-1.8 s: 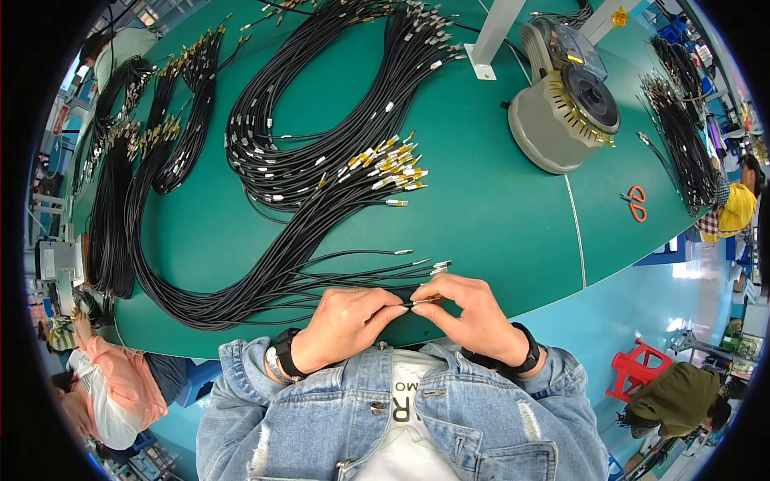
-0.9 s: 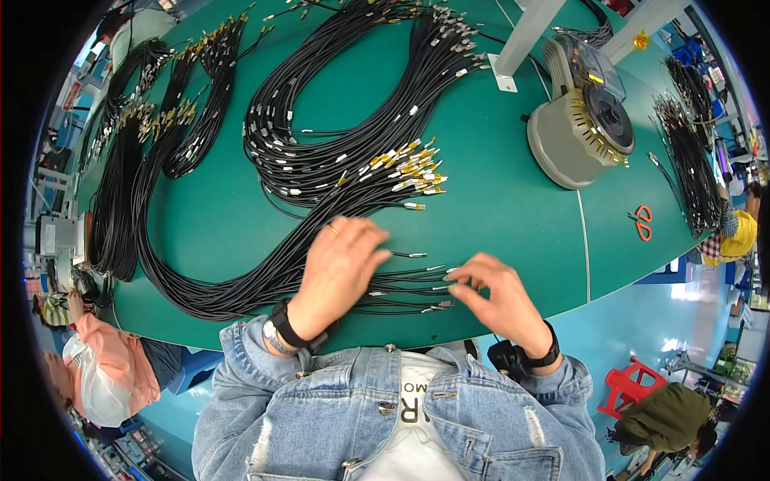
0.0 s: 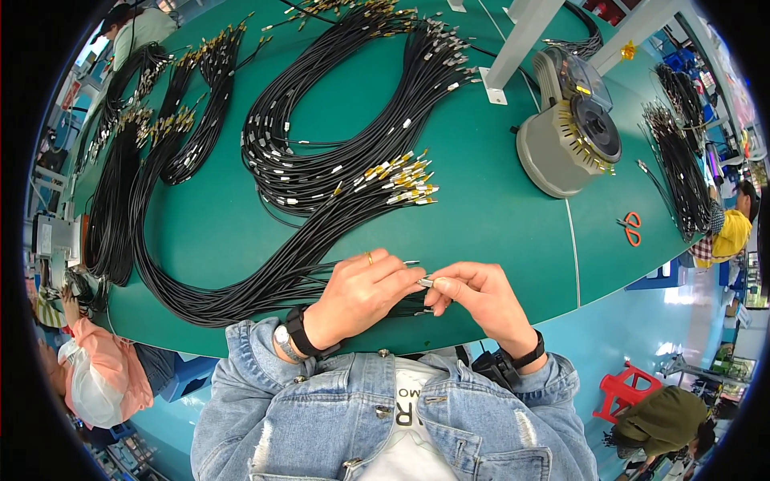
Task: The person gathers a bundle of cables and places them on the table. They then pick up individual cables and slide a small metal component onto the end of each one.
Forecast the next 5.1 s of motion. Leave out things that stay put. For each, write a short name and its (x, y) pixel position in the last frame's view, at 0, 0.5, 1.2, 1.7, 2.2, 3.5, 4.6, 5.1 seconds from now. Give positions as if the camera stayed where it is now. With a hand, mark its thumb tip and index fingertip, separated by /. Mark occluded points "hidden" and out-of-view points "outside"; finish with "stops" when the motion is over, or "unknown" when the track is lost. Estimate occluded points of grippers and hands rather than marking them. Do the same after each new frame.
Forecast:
black cable with metal connector: (422, 283) (433, 294) (432, 309) (430, 309) hidden hidden hidden hidden
black cable with metal connector: hidden hidden (418, 203) (393, 226) (415, 279) (428, 291) (435, 286) hidden
left hand: (410, 289)/(418, 273) (422, 300)/(431, 284) (342, 246)/(338, 230) (337, 266)/(329, 262) (409, 289)/(407, 278) (425, 300)/(424, 289) (336, 242)/(333, 235) (345, 245)/(341, 244)
right hand: (438, 281)/(431, 290) (444, 286)/(444, 303) (449, 317)/(454, 318) (437, 248)/(436, 241) (440, 272)/(430, 268) (438, 286)/(435, 290) (447, 285)/(448, 284) (425, 237)/(424, 236)

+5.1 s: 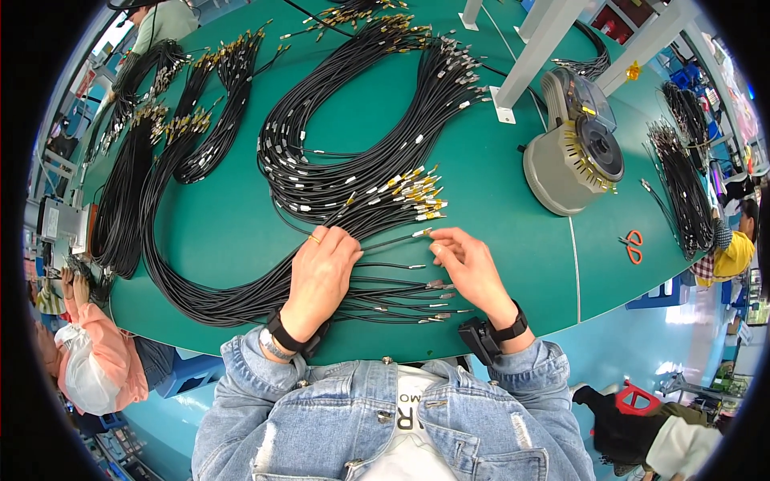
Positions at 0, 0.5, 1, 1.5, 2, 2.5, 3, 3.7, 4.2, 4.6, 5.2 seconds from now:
black cable with metal connector: (416, 234) (428, 265) (428, 294) (432, 299) (442, 297) hidden hidden hidden hidden hidden hidden
black cable with metal connector: hidden hidden hidden hidden hidden (408, 278) (417, 298) (426, 303) (428, 305) (432, 309) (423, 324)
left hand: (355, 252)/(352, 251) (378, 277)/(375, 266) (420, 298)/(421, 287) (415, 293)/(417, 275) (343, 227)/(340, 217) (369, 289)/(365, 281) (400, 301)/(401, 293) (421, 310)/(419, 303) (427, 313)/(421, 305) (426, 318)/(424, 310) (415, 332)/(413, 323)
right hand: (433, 249)/(431, 248) (448, 264)/(444, 270) (438, 294)/(437, 299) (441, 302)/(441, 308) (452, 290)/(451, 291) (439, 275)/(430, 271) (442, 289)/(434, 296) (444, 292)/(445, 308) (442, 296)/(442, 310) (440, 303)/(442, 317) (432, 323)/(428, 329)

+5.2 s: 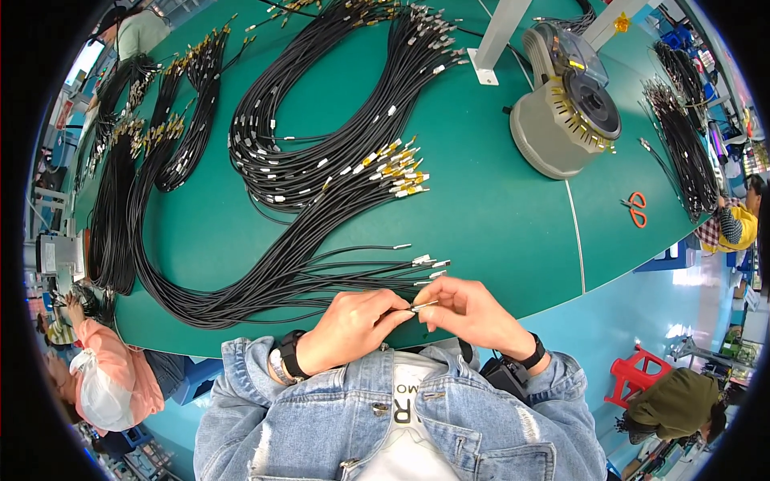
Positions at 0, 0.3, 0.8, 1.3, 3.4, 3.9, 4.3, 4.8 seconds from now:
black cable with metal connector: (413, 309) (412, 329) (410, 353) (410, 352) hidden hidden hidden hidden
left hand: (406, 318)/(402, 308) (407, 336)/(407, 326) (396, 360)/(406, 348) (398, 360)/(410, 347) (426, 276)/(429, 260) (434, 282)/(432, 267) (441, 290)/(441, 274) (380, 239)/(381, 220)
right hand: (422, 307)/(419, 314) (417, 336)/(419, 330) (418, 360)/(419, 356) (420, 358)/(420, 354) (453, 263)/(454, 276) (449, 269)/(450, 280) (450, 275)/(450, 289) (450, 282)/(452, 288)

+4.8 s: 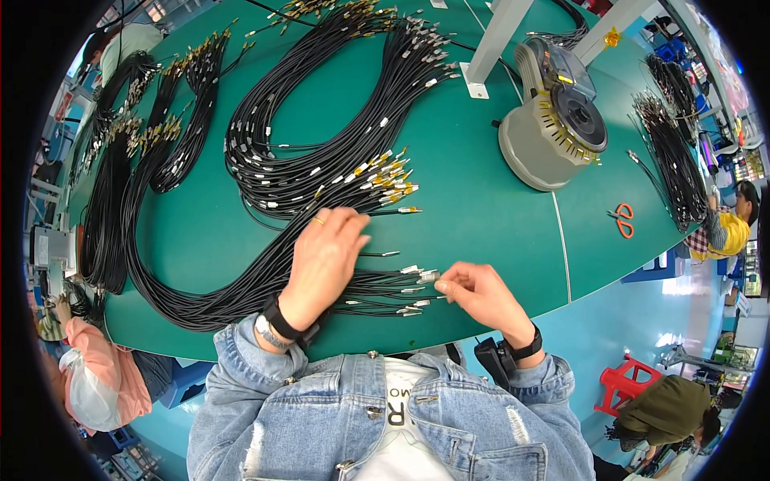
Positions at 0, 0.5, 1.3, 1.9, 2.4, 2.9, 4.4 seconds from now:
black cable with metal connector: (404, 210) (402, 209) (418, 272) (423, 284) (426, 290) (424, 282) hidden
left hand: (369, 245)/(370, 227) (356, 241)/(354, 228) (413, 279)/(413, 269) (413, 294)/(415, 282) (418, 298)/(419, 287) (389, 264)/(392, 247) (399, 278)/(401, 265)
right hand: (437, 289)/(438, 295) (425, 221)/(424, 209) (434, 273)/(430, 278) (435, 283)/(432, 290) (430, 290)/(429, 297) (437, 287)/(437, 289) (430, 258)/(425, 271)

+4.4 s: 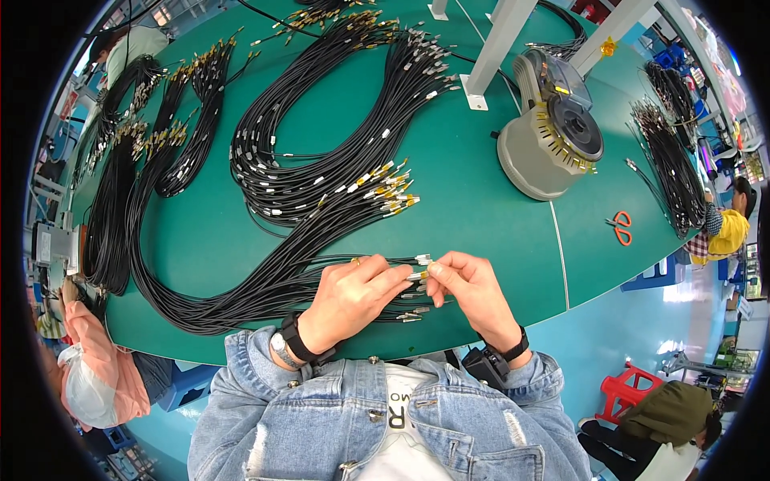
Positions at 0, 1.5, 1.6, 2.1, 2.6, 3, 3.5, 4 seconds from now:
black cable with metal connector: (414, 277) (417, 292) (410, 303) (401, 356) (399, 362) (404, 344) hidden hidden
left hand: (400, 285)/(402, 272) (410, 301)/(413, 286) (400, 313)/(400, 301) (393, 365)/(389, 356) (388, 370)/(387, 363) (394, 351)/(390, 344) (345, 269)/(345, 248) (343, 254)/(343, 234)
right hand: (431, 266)/(426, 278) (426, 288)/(423, 298) (426, 296)/(424, 305) (406, 364)/(411, 357) (408, 372)/(414, 363) (413, 360)/(413, 342) (428, 293)/(426, 282) (415, 224)/(419, 218)

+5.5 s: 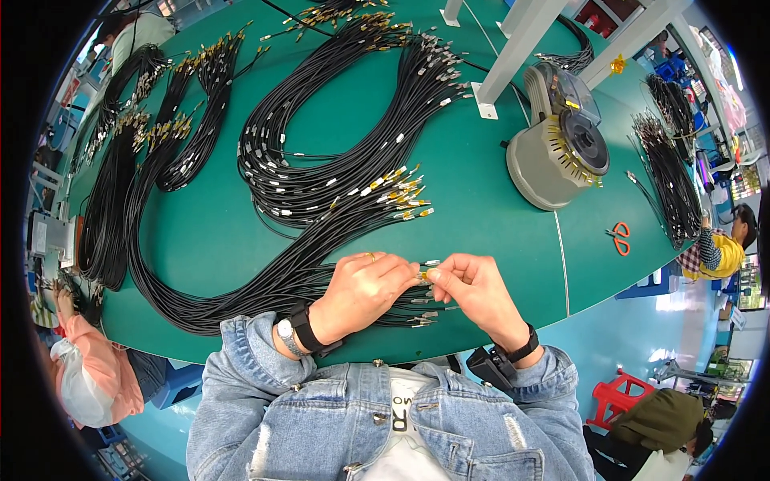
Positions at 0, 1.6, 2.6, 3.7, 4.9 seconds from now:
black cable with metal connector: (419, 275) (411, 297) (411, 299) hidden hidden
black cable with metal connector: (422, 213) (422, 213) (422, 213) (421, 252) (437, 284)
left hand: (415, 282)/(410, 274) (401, 305)/(409, 296) (403, 307)/(400, 305) (403, 261)/(404, 245) (430, 290)/(430, 278)
right hand: (429, 273)/(430, 286) (437, 290)/(429, 289) (413, 305)/(420, 298) (439, 255)/(439, 260) (449, 276)/(445, 295)

